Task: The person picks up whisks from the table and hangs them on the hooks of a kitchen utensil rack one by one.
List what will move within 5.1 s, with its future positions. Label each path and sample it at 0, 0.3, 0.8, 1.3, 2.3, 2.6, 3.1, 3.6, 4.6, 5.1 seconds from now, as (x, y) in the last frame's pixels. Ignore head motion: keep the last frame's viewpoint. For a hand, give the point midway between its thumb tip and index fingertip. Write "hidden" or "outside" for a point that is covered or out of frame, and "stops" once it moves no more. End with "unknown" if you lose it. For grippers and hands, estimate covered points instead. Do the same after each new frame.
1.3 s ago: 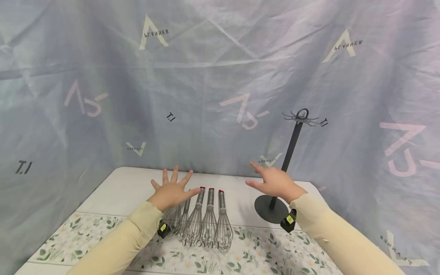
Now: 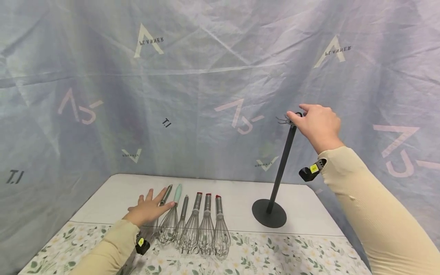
large steel whisk: (160, 206) (160, 206) (160, 206) (160, 206) (160, 205) (158, 201) (157, 191) (165, 178) (194, 161) (209, 154)
left hand: (169, 196) (165, 194) (162, 197) (162, 198) (162, 203) (160, 197) (160, 187) (169, 174) (199, 154) (214, 148)

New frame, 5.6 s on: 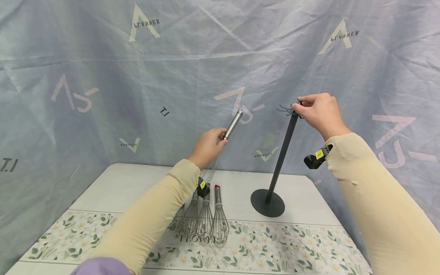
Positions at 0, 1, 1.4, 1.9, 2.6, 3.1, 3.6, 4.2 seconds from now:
large steel whisk: (222, 143) (245, 139) (251, 140) (256, 145) (265, 150) (270, 149) stops
left hand: (229, 137) (252, 136) (258, 137) (261, 142) (262, 165) (251, 177) (205, 174) (170, 169)

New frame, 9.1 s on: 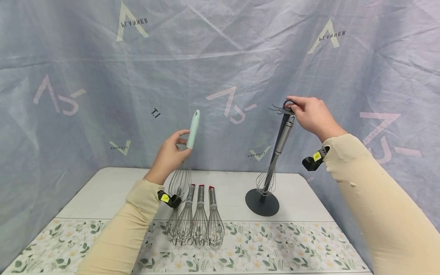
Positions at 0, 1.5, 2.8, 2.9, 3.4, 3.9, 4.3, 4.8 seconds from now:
mint-handled whisk: (187, 154) (247, 151) (254, 154) (255, 154) (258, 153) (263, 153) (265, 153) (270, 153)
left hand: (191, 139) (254, 139) (262, 142) (262, 141) (264, 142) (267, 142) (266, 152) (254, 166)

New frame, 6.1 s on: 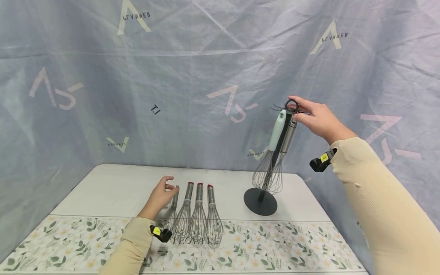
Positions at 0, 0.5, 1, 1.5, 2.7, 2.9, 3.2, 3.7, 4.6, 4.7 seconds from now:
small slim steel whisk: (173, 209) (173, 209) (173, 209) (173, 209) (174, 210) (174, 208) (172, 207) (171, 202) (169, 167) (168, 163)
left hand: (176, 183) (172, 183) (171, 182) (169, 182) (176, 198) (176, 199) (175, 202) (174, 199) (180, 169) (182, 166)

